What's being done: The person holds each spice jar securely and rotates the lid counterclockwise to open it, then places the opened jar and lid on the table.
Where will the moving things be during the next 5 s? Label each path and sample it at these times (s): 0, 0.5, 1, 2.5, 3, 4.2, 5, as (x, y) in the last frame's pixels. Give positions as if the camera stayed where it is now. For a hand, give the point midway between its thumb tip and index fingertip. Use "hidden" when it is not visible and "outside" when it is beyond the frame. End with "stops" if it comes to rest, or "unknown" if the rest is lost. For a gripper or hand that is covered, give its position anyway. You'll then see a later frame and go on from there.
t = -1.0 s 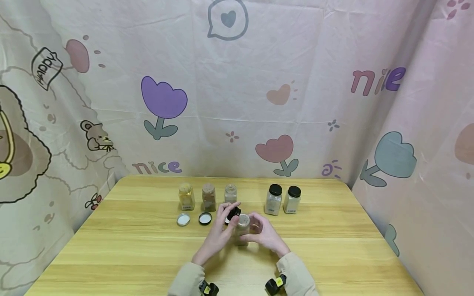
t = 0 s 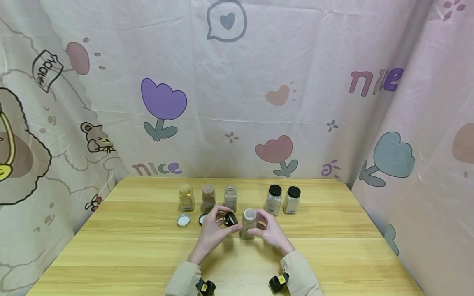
glass jar of grey-brown spice: (249, 224) (250, 220) (251, 210) (250, 199) stops
black jar lid with white liner: (231, 219) (231, 223) (234, 224) (240, 223) (246, 221) stops
left hand: (231, 221) (232, 225) (233, 225) (237, 223) (242, 222) (243, 219) (239, 221)
right hand: (243, 225) (244, 220) (246, 209) (254, 196) (263, 196) (276, 190) (268, 190)

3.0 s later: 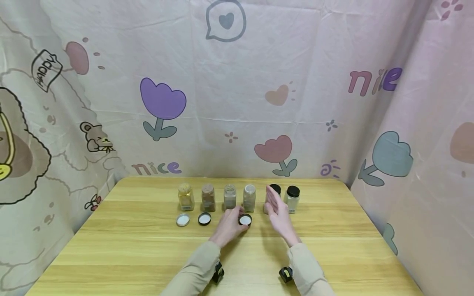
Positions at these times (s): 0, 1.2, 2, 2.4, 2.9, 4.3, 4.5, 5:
glass jar of whitish seasoning: (273, 201) (273, 201) (273, 201) (272, 202) (271, 203) (268, 221) (266, 224) (256, 228)
black jar lid: (276, 189) (276, 189) (276, 189) (274, 189) (274, 191) (270, 208) (267, 210) (257, 215)
left hand: (242, 222) (242, 219) (238, 220) (237, 221) (235, 221) (235, 221) (235, 220) (233, 217)
right hand: (263, 195) (275, 190) (267, 189) (268, 191) (268, 194) (265, 214) (261, 217) (250, 223)

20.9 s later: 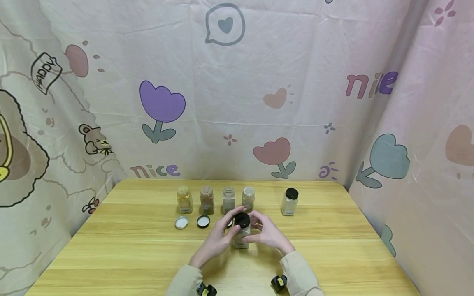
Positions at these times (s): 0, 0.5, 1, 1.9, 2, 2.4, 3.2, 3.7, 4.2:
glass jar of whitish seasoning: (241, 235) (242, 235) (242, 236) (242, 235) (242, 235) (242, 236) (246, 234) (252, 233) (259, 230)
black jar lid: (241, 220) (242, 220) (242, 219) (242, 220) (242, 220) (242, 219) (234, 213) (233, 215) (235, 218)
left hand: (238, 219) (240, 220) (241, 220) (240, 220) (240, 220) (242, 220) (233, 211) (234, 214) (237, 218)
right hand: (238, 233) (237, 234) (237, 234) (237, 234) (238, 234) (238, 234) (241, 233) (249, 233) (256, 230)

